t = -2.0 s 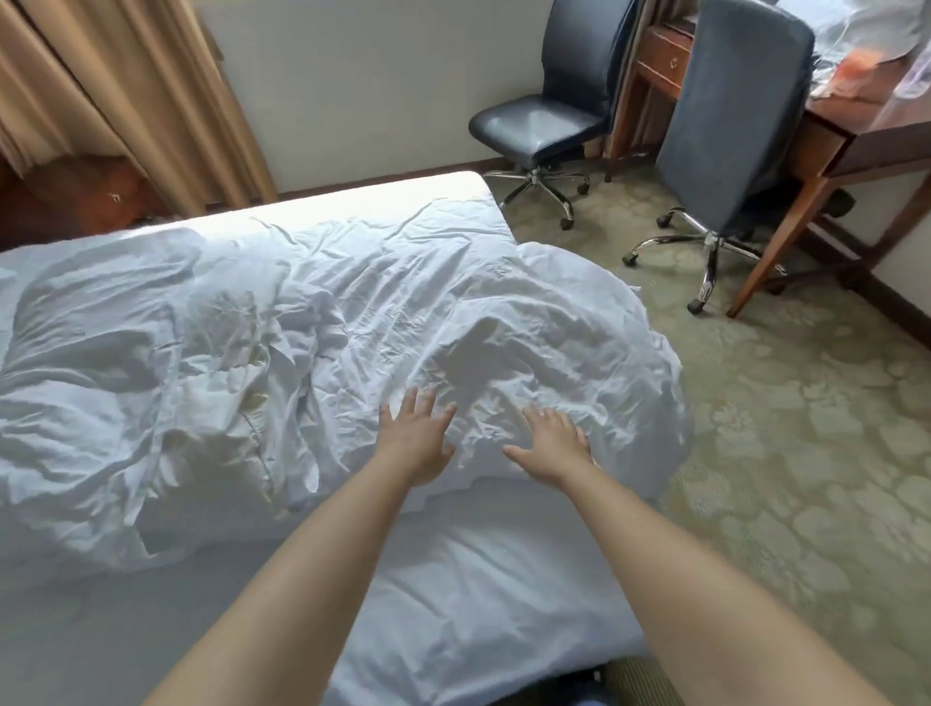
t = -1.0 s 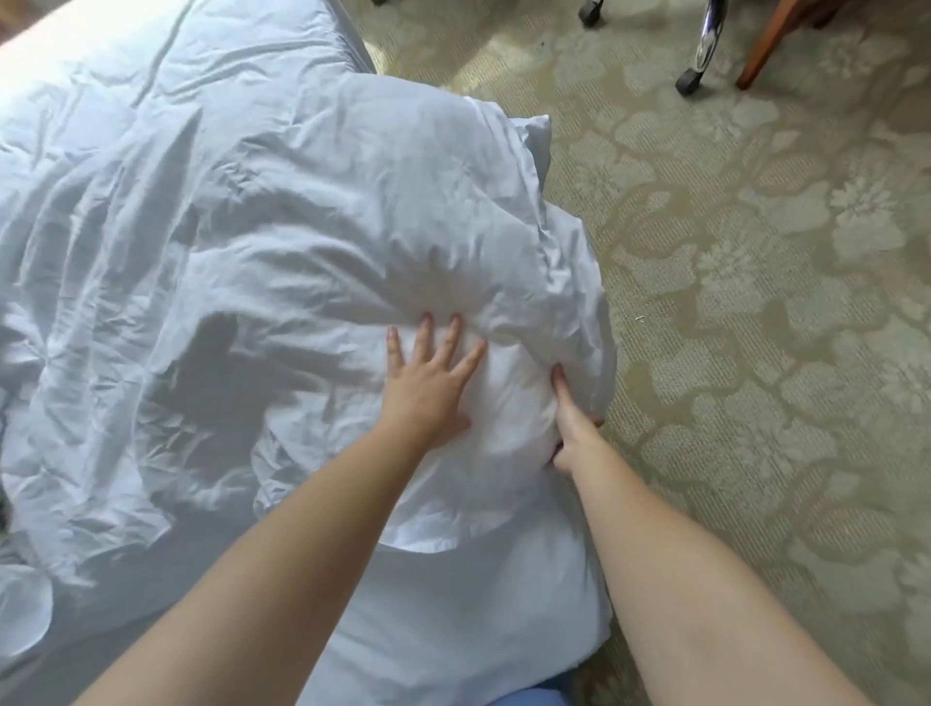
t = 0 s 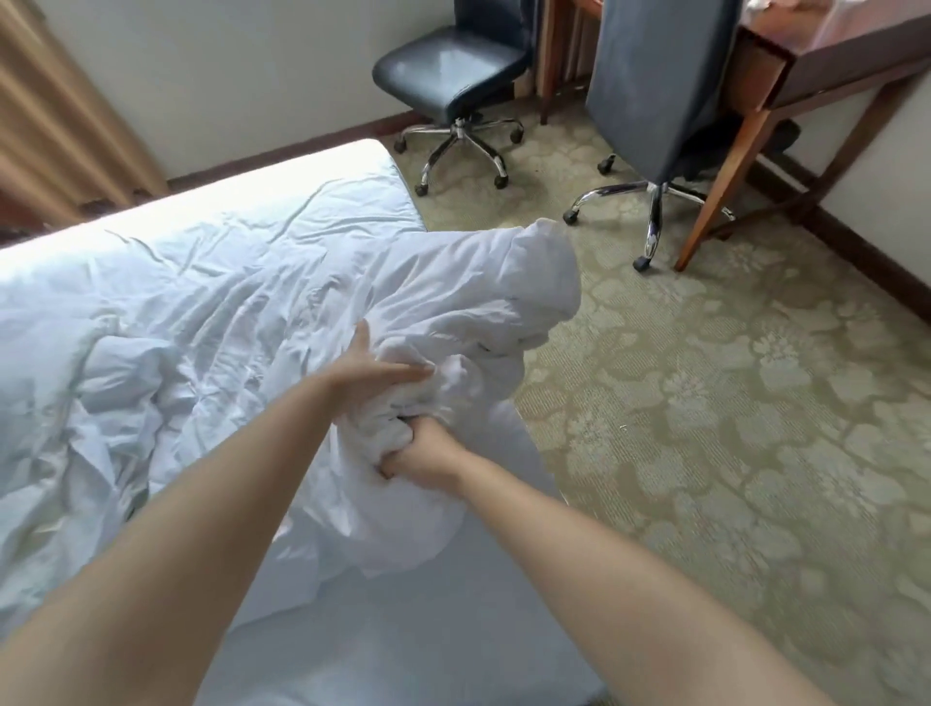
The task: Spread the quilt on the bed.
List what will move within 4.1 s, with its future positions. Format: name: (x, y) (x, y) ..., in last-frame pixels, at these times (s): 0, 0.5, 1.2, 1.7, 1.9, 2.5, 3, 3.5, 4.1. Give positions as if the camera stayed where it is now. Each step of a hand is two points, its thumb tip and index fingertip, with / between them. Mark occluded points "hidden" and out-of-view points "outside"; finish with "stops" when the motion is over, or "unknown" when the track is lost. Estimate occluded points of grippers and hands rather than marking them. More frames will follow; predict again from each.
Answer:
white quilt: (255, 400) (287, 414) (218, 433) outside outside outside outside outside outside
left hand: (435, 366)/(364, 320) (421, 423)/(426, 387) (384, 446)/(401, 426) outside outside outside outside outside outside
right hand: (381, 468)/(376, 448) (521, 410)/(530, 439) (414, 368)/(423, 351) outside/(12, 378) outside outside outside outside outside

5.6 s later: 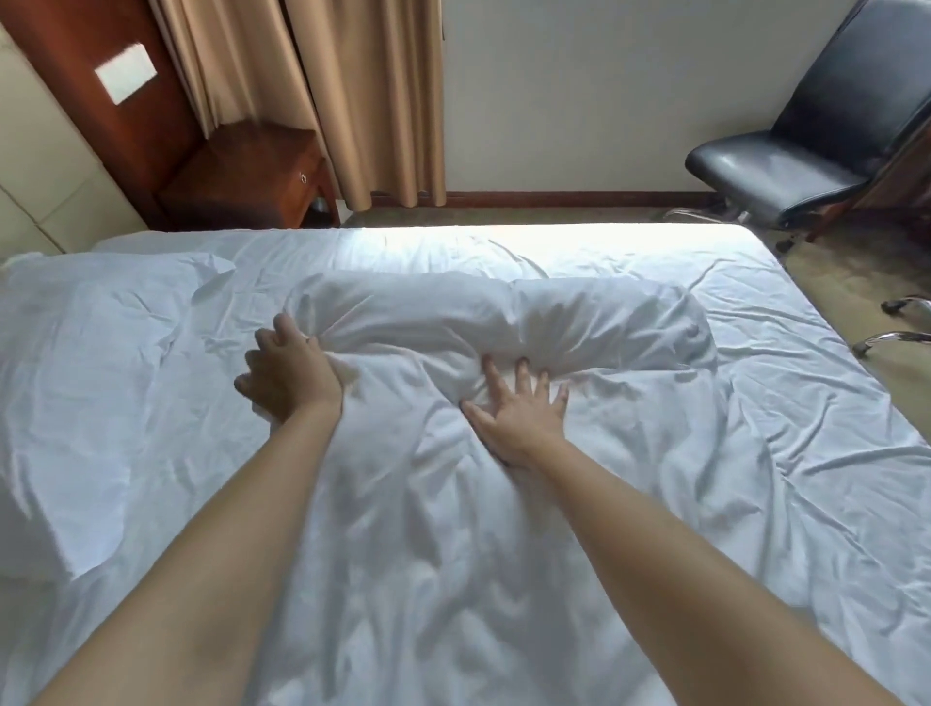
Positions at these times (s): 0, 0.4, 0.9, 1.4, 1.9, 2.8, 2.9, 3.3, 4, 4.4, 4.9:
white quilt: (516, 473) (508, 467) (517, 473) (516, 479) (531, 530) (527, 531) (525, 531) (542, 574) (536, 570) (546, 592) (548, 589)
left hand: (300, 342)/(286, 330) (424, 386)/(406, 344) (418, 418)/(390, 370) (423, 417)/(406, 390) (452, 485)/(438, 439) (478, 621)/(446, 557) (477, 617)/(449, 553) (480, 677)/(450, 602) outside/(442, 636) outside/(494, 642) outside/(664, 629)
right hand: (463, 400)/(488, 355) (456, 407)/(477, 370) (480, 420)/(503, 372) (478, 428)/(496, 392) (497, 489)/(510, 456) (537, 594)/(575, 539) (535, 590)/(573, 536) (567, 648)/(592, 584) outside/(561, 641) (637, 698)/(638, 651) (733, 702)/(759, 628)

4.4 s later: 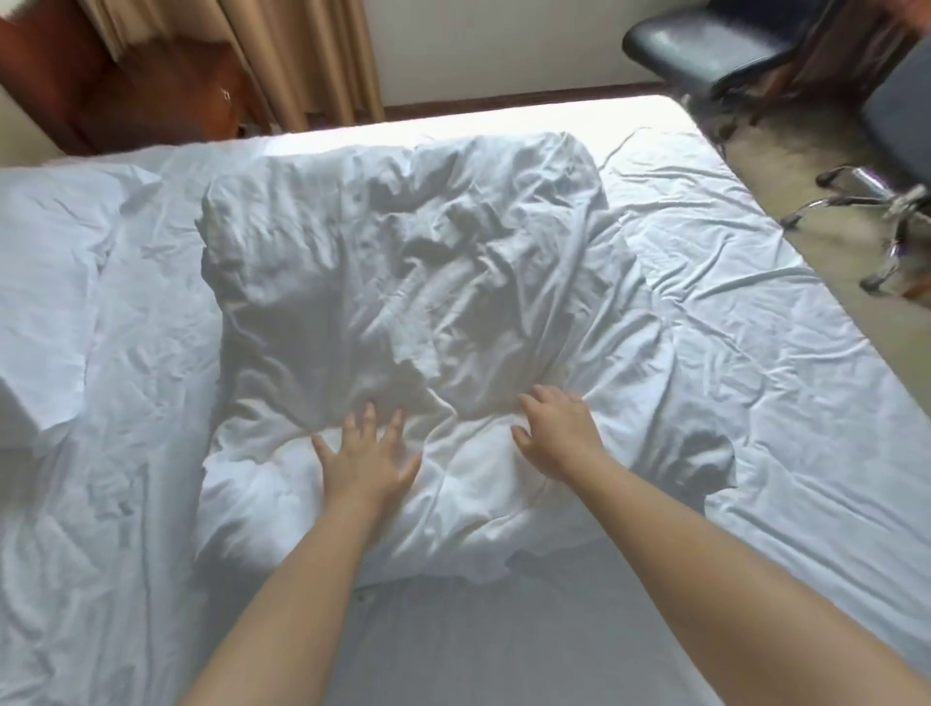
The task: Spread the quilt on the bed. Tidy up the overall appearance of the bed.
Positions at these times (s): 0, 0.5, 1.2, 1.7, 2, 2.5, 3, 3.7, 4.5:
white quilt: (436, 357) (437, 352) (460, 353) (429, 333) (416, 317) (436, 314) (432, 291) (442, 317) (471, 357)
left hand: (420, 445)/(399, 403) (573, 444)/(542, 382) (493, 370)/(486, 331) (420, 288)/(409, 241) (431, 308)/(410, 249) (441, 321)/(418, 274) (383, 258)/(337, 196) (378, 279)/(344, 242) (383, 482)/(365, 438)
right hand: (511, 421)/(518, 397) (589, 418)/(616, 369) (579, 358)/(589, 339) (477, 268)/(504, 219) (472, 279)/(496, 237) (479, 298)/(498, 271) (428, 239)/(446, 198) (438, 277)/(458, 246) (446, 454)/(453, 408)

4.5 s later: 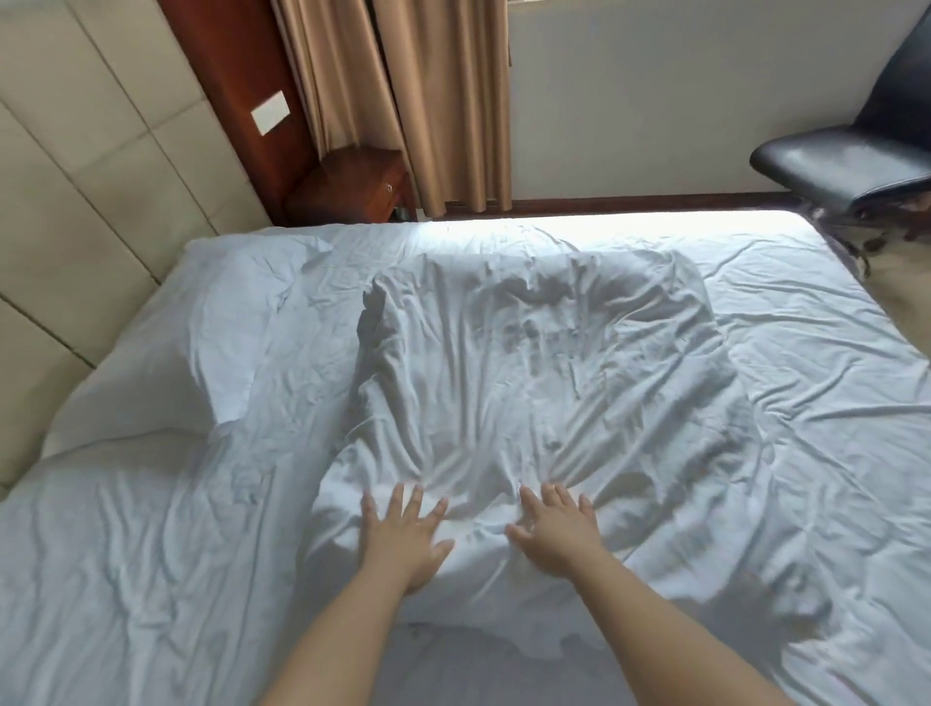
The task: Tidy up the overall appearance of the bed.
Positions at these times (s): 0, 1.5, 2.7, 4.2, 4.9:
white quilt: (545, 437) (503, 415) (527, 425) (446, 445) (337, 493)
left hand: (451, 533)/(442, 490) (389, 447)/(325, 426) (388, 437)/(355, 431) (313, 432)/(311, 428) (199, 495)/(197, 488)
right hand: (510, 520)/(523, 480) (416, 448)/(431, 418) (677, 403)/(700, 411) (380, 441)/(430, 424) (237, 498)/(313, 476)

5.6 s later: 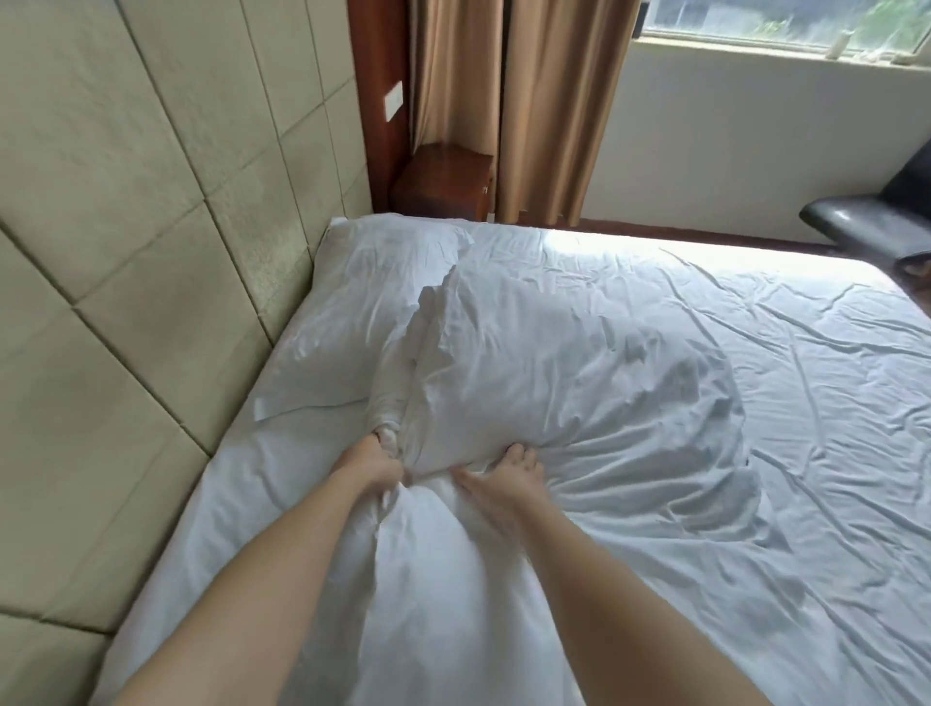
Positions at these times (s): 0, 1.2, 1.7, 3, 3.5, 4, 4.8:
white quilt: (560, 488) (541, 435) (515, 428) (517, 412) stops
white pillow: (356, 306) (356, 306) (373, 324) (365, 294) (379, 318) (370, 306) (425, 232)
left hand: (406, 471)/(386, 459) (361, 367)/(374, 368) (362, 342)/(361, 341) (342, 205)/(339, 216) (383, 255)/(382, 267) (355, 260)/(384, 307) (450, 198)/(450, 196)
right hand: (448, 462)/(515, 450) (416, 345)/(422, 318) (415, 354)/(414, 356) (423, 332)/(417, 330) (464, 263)/(429, 281) (420, 259)/(418, 272) (505, 173)/(504, 180)

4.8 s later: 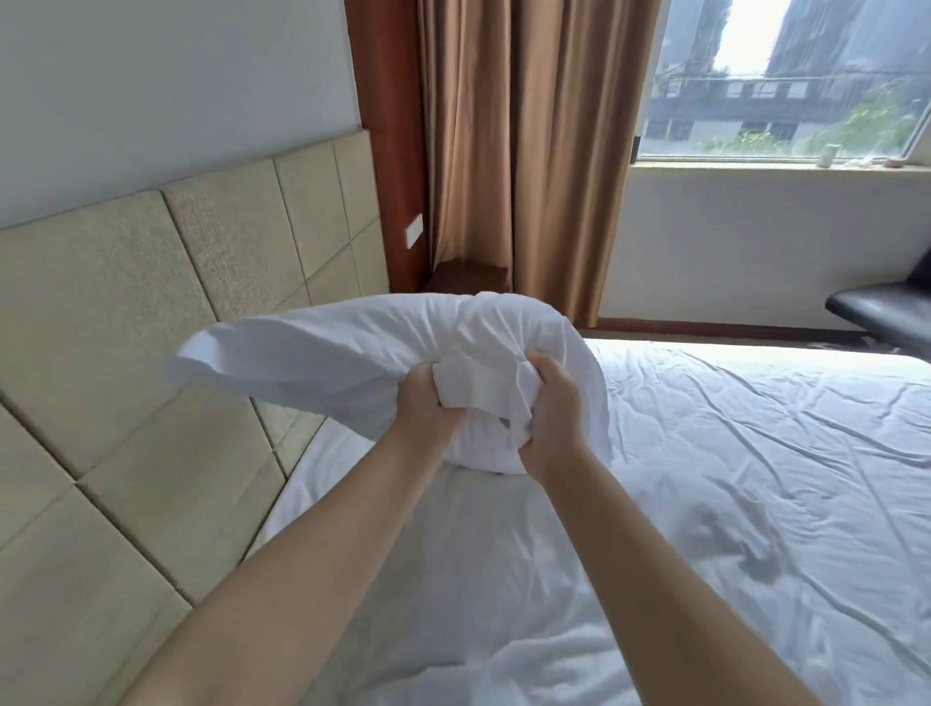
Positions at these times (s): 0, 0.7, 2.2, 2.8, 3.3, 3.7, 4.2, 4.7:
white pillow: (444, 364) (484, 594) (465, 520) (477, 504) (619, 679) outside outside (591, 702)
left hand: (464, 377)/(464, 376) (478, 669)/(484, 657) (410, 455)/(364, 498) (383, 400)/(378, 415) (458, 493)/(457, 511) outside outside/(547, 666) (557, 695)/(539, 636)
right hand: (519, 359)/(519, 371) (536, 570)/(527, 541) (525, 449)/(575, 486) (574, 405)/(582, 434) (802, 540)/(781, 572) outside outside/(677, 660) (610, 702)/(631, 635)

